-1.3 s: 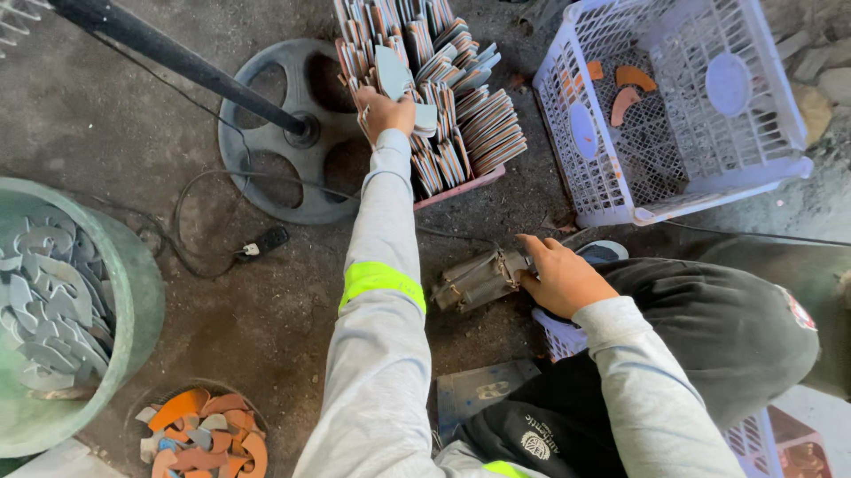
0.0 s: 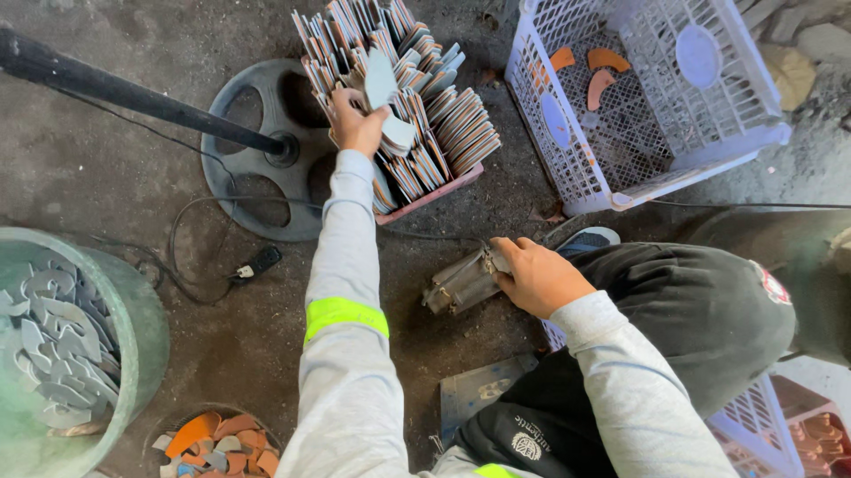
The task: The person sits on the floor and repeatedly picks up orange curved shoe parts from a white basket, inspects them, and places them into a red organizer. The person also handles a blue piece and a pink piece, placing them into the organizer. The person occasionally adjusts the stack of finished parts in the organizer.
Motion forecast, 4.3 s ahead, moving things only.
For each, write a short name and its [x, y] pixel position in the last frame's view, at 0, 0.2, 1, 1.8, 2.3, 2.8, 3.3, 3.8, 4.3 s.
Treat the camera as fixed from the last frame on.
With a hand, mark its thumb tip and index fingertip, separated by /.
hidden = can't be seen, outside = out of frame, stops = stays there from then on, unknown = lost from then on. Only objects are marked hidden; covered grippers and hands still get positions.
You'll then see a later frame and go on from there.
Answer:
small bunch of gray curved shoe parts: [386, 101] [436, 119] [445, 124] hidden hidden hidden hidden hidden hidden
left hand: [390, 101]/[357, 87] [445, 120]/[415, 107] [470, 131]/[443, 118] outside outside outside [692, 432]/[689, 422] outside outside
right hand: [498, 279]/[497, 240] [495, 278]/[495, 240] [519, 277]/[521, 241] outside outside outside outside outside outside

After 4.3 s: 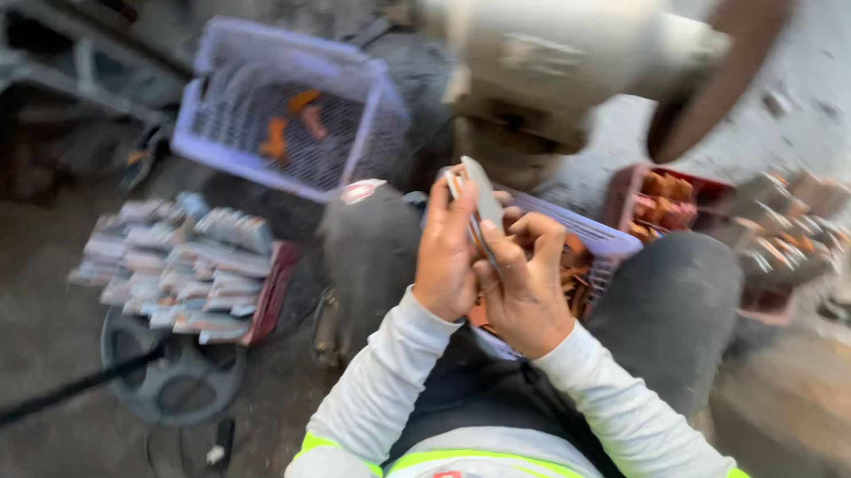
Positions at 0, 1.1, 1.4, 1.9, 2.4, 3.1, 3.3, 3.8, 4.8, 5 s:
stack of gray and orange shoe parts: [475, 206] [172, 245] [170, 231] [187, 230] [194, 225] [193, 225] [193, 225] hidden hidden hidden
left hand: [466, 188]/[472, 171] [181, 222]/[184, 218] [187, 240]/[177, 213] [184, 230]/[189, 219] [187, 224]/[198, 216] [188, 228]/[180, 213] [177, 242]/[161, 216] [187, 204]/[183, 176] [486, 254]/[483, 235] [511, 260]/[519, 234]
right hand: [481, 262]/[487, 222] [216, 256]/[199, 242] [214, 226]/[203, 218] [218, 226]/[198, 191] [219, 221]/[211, 191] [217, 222]/[211, 194] [195, 219]/[182, 192] [435, 300]/[428, 286] [602, 295]/[609, 283] [599, 303]/[606, 295]

